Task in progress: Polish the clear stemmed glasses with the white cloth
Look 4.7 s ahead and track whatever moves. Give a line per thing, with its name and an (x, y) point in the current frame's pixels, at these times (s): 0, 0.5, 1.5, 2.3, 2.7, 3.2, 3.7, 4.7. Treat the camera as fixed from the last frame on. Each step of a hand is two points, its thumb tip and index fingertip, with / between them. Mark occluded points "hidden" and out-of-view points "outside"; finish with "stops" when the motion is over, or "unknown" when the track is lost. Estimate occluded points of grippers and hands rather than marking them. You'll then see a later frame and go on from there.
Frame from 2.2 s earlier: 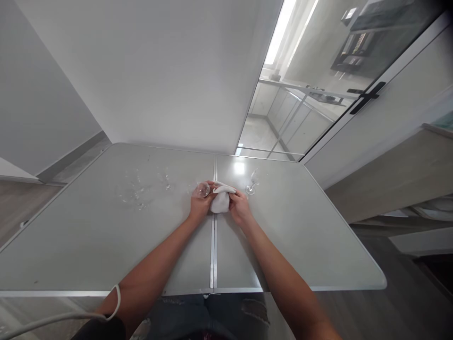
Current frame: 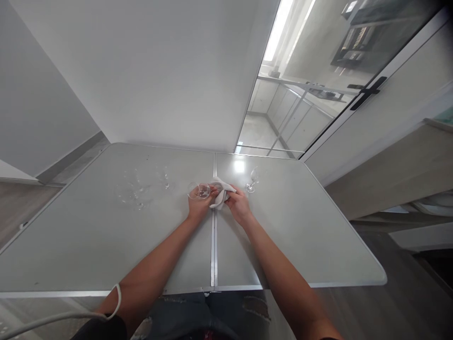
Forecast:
white cloth: (222, 194) (230, 206) hidden (272, 207) (272, 206) (260, 206) (244, 205) (222, 195)
clear stemmed glass: (202, 192) (208, 183) (233, 188) (283, 183) (280, 182) (266, 182) stops
clear stemmed glass: (134, 197) (134, 197) (134, 197) (134, 197) (134, 197) (134, 197) (135, 199) (215, 198)
left hand: (217, 190)/(212, 188) (215, 187)/(211, 185) (226, 199)/(225, 187) (222, 192)/(224, 192) (222, 192)/(224, 194) (197, 206)/(196, 206) (145, 197)/(129, 199) (214, 206)/(212, 193)
right hand: (228, 190)/(225, 188) (236, 190)/(232, 195) (232, 194)/(228, 192) (273, 185)/(272, 188) (271, 186)/(271, 188) unknown

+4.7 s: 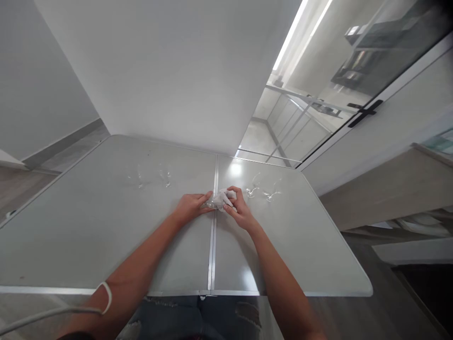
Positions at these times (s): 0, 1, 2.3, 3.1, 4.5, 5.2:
white cloth: (225, 198) (226, 203) (220, 198) (239, 195) (227, 198) (211, 195)
clear stemmed glass: (216, 201) (220, 204) (216, 200) (224, 199) (225, 207) (210, 200)
left hand: (214, 208)/(213, 195) (217, 209)/(214, 195) (218, 209)/(216, 194) (217, 205)/(216, 190) (218, 212)/(213, 210) (211, 201)/(206, 206)
right hand: (226, 205)/(228, 187) (230, 203)/(224, 186) (223, 200)/(218, 187) (238, 195)/(242, 181) (232, 192)/(227, 197) (215, 204)/(208, 194)

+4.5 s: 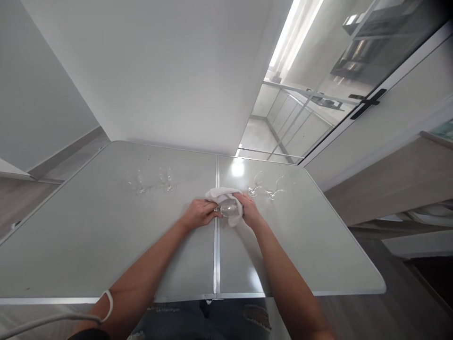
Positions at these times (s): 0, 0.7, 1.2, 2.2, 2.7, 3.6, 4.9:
white cloth: (228, 198) (212, 196) (227, 204) (219, 210) (213, 215) (212, 207) (221, 203)
clear stemmed glass: (226, 208) (211, 202) (225, 204) (215, 187) (209, 191) (210, 195) (205, 192)
left hand: (220, 213)/(215, 211) (212, 202)/(208, 208) (219, 208)/(215, 207) (208, 194)/(210, 195) (211, 196)/(211, 185) (211, 201)/(212, 185) (211, 200)/(206, 184)
right hand: (233, 192)/(228, 198) (216, 205)/(208, 195) (233, 187)/(224, 193) (219, 197)/(218, 203) (214, 202)/(209, 199) (214, 204)/(211, 200) (229, 198)/(221, 193)

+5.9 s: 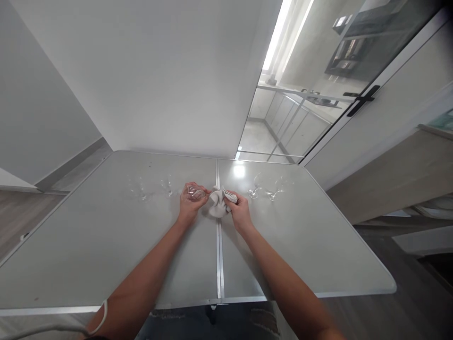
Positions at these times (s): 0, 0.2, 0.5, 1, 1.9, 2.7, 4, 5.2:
white cloth: (219, 203) (216, 204) (227, 214) (216, 205) (291, 214) (290, 214) (229, 209) (228, 208)
clear stemmed glass: (195, 193) (193, 191) (199, 192) (213, 200) (303, 193) (298, 194) (298, 190) (298, 190)
clear stemmed glass: (167, 187) (167, 187) (167, 187) (167, 187) (167, 187) (167, 187) (212, 206) (205, 195)
left hand: (208, 196)/(197, 187) (206, 193)/(195, 186) (210, 195)/(198, 185) (220, 211)/(215, 192) (214, 197)/(214, 203) (197, 196)/(196, 200) (222, 207)/(219, 203) (218, 201)/(208, 196)
right hand: (223, 198)/(221, 192) (222, 200)/(219, 194) (230, 204)/(225, 200) (216, 209)/(216, 209) (295, 194)/(297, 195) (290, 198)/(294, 197) (237, 190)/(239, 195) (228, 200)/(229, 201)

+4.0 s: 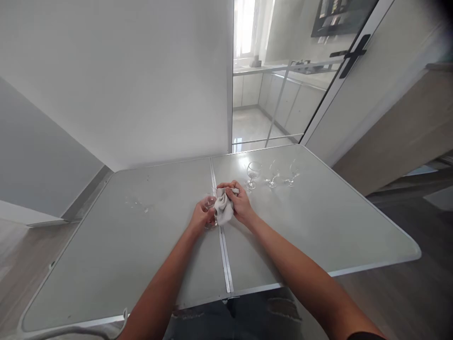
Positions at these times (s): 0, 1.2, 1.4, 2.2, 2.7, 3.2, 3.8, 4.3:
white cloth: (224, 207) (223, 206) (226, 195) (219, 199) (222, 202) (228, 206) (224, 200) (225, 199)
clear stemmed glass: (208, 208) (200, 198) (206, 199) (214, 202) (219, 204) (224, 208) (221, 203) (222, 203)
left hand: (217, 206)/(215, 202) (212, 201)/(204, 198) (213, 203)/(205, 196) (215, 209)/(209, 198) (221, 213)/(215, 200) (225, 214)/(224, 219) (226, 211)/(220, 202) (227, 210)/(220, 202)
right hand: (227, 187)/(232, 192) (221, 199)/(224, 199) (230, 187)/(235, 191) (226, 193)/(223, 186) (229, 193)/(223, 189) (233, 199)/(228, 199) (231, 189)/(230, 189) (232, 190)/(232, 190)

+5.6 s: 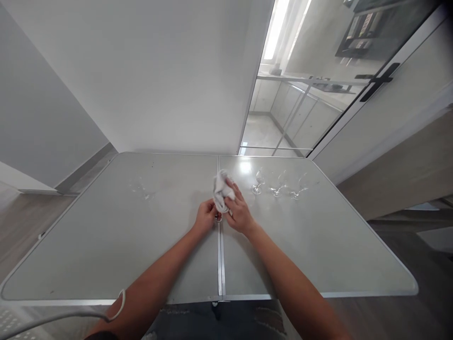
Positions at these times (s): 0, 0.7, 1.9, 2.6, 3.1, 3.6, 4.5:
white cloth: (222, 192) (225, 198) (231, 194) (221, 195) (217, 212) (213, 212) (217, 206)
clear stemmed glass: (220, 199) (220, 195) (230, 198) (214, 192) (210, 197) (205, 195) (208, 193)
left hand: (223, 204)/(221, 211) (215, 198)/(211, 210) (227, 207)/(225, 216) (217, 199)/(220, 203) (213, 195)/(214, 189) (206, 191)/(209, 187) (213, 195)/(211, 187)
right hand: (221, 209)/(219, 207) (234, 190)/(227, 194) (246, 184)/(238, 189) (216, 202)/(224, 203) (216, 206)/(217, 203) (216, 201)/(211, 209) (219, 207)/(216, 202)

